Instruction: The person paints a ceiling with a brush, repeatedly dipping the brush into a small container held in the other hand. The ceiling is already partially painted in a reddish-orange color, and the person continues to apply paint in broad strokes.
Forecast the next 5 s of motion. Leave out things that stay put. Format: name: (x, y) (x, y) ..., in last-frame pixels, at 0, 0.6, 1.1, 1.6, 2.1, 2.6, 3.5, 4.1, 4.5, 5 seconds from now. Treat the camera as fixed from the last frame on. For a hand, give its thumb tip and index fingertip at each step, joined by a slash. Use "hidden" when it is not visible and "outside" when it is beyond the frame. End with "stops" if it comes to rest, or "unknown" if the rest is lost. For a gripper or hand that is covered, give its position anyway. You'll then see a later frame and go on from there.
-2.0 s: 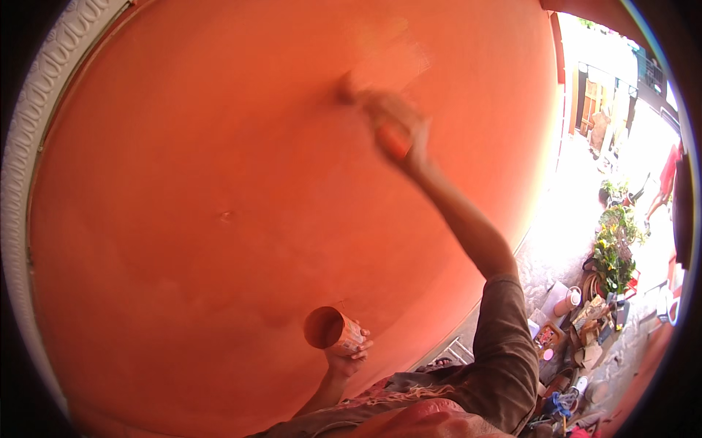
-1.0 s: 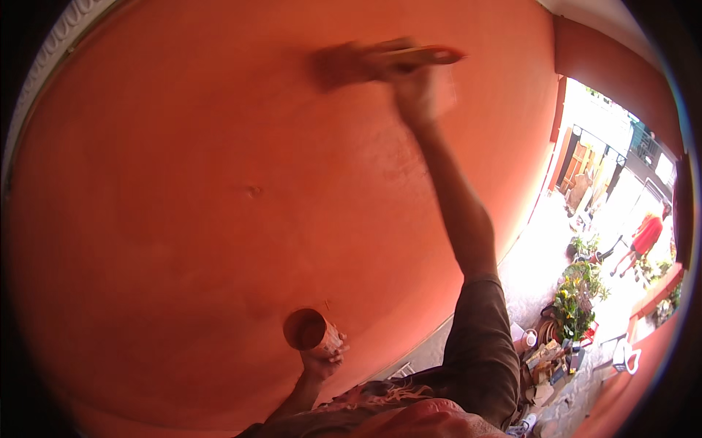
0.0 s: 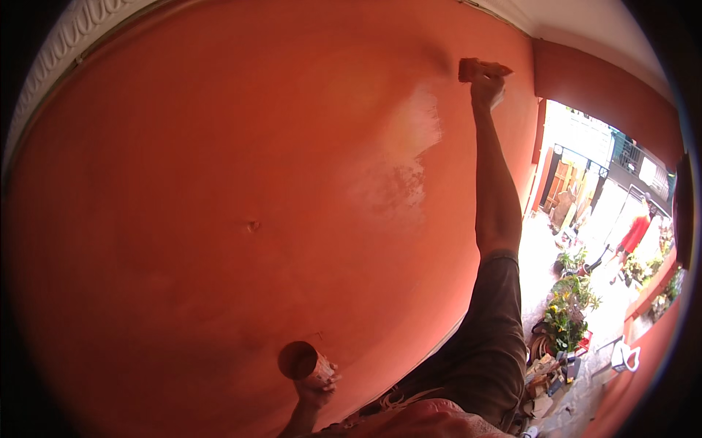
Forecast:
wide paintbrush with orange-tipped wooden handle: (482, 70) (380, 43) (293, 74) (378, 39) (448, 12) (329, 30) (390, 97) (390, 178) (486, 146) (456, 162)
right hand: (476, 57)/(478, 62) (378, 34)/(382, 31) (286, 67)/(283, 56) (380, 40)/(377, 36) (435, 4)/(440, 12) (324, 27)/(327, 20) (393, 90)/(396, 85) (383, 174)/(388, 164) (474, 141)/(477, 141) (460, 158)/(462, 154)

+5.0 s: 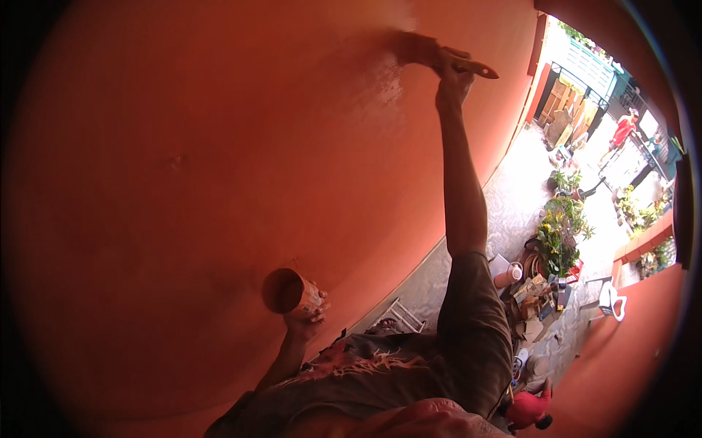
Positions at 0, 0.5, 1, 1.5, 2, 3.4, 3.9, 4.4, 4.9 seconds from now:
wide paintbrush with orange-tipped wooden handle: (441, 58) (361, 168) (395, 249) (397, 245) (394, 254) (400, 246) (398, 240) (396, 234) (381, 261)
small paint cup: (291, 293) (290, 297) (301, 304) (303, 314) (325, 322) (338, 310) (338, 310) (337, 315) (330, 316)
left hand: (286, 295)/(312, 282) (285, 298)/(311, 286) (291, 307)/(317, 288) (294, 316)/(314, 298) (314, 321)/(333, 307) (330, 300)/(350, 297) (331, 302)/(352, 298) (334, 308)/(350, 302) (327, 315)/(340, 307)
right hand: (444, 53)/(447, 49) (351, 164)/(353, 161) (405, 244)/(400, 242) (402, 239)/(398, 239) (400, 245)/(396, 246) (403, 236)/(400, 224) (403, 229)/(399, 218) (400, 226)/(395, 214) (388, 254)/(384, 246)

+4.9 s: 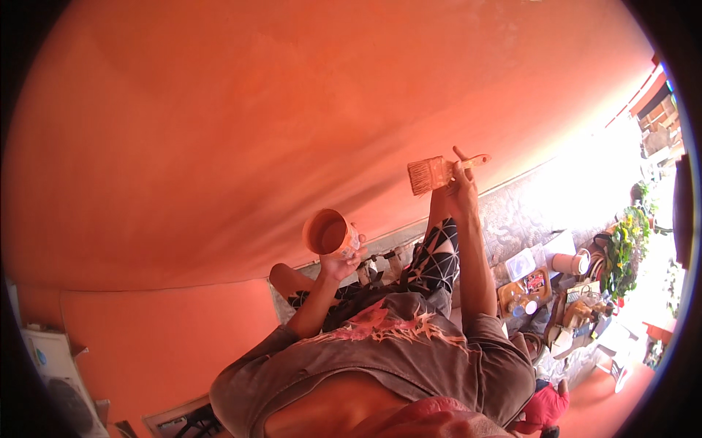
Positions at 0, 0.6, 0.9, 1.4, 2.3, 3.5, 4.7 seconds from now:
wide paintbrush with orange-tipped wooden handle: (443, 171) (423, 170) (405, 185) (381, 196) (377, 199) (380, 208) (391, 202)
small paint cup: (331, 234) (370, 210) (390, 206) (382, 210) (386, 207) (395, 210) (403, 208)
left hand: (327, 231)/(353, 224) (350, 206)/(384, 201) (363, 198)/(398, 195) (346, 195)/(382, 183) (352, 197)/(386, 192) (361, 198)/(392, 195) (367, 198)/(399, 192)
right hand: (459, 162)/(455, 147) (426, 173)/(427, 157) (399, 200)/(387, 189) (374, 214)/(373, 199) (374, 205)/(367, 190) (387, 209)/(383, 204) (396, 215)/(387, 211)

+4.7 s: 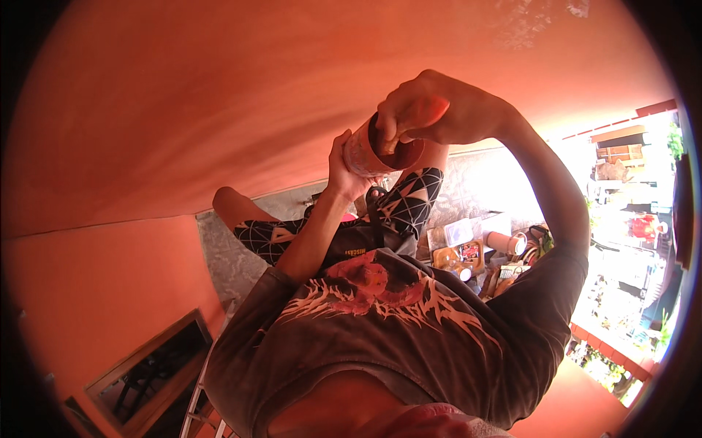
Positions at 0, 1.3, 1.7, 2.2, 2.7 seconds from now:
wide paintbrush with orange-tipped wooden handle: (400, 128) (381, 123) (405, 115) (421, 77) (471, 66)
small paint cup: (381, 147) (364, 159) (343, 150) (293, 152) (274, 165)
left hand: (343, 129)/(379, 129) (336, 140)/(367, 140) (327, 136)/(361, 138) (287, 149)/(316, 144) (272, 162)/(299, 155)
right hand: (402, 143)/(393, 137) (376, 129)/(388, 123) (420, 105)/(418, 103) (424, 83)/(432, 75) (458, 59)/(468, 62)

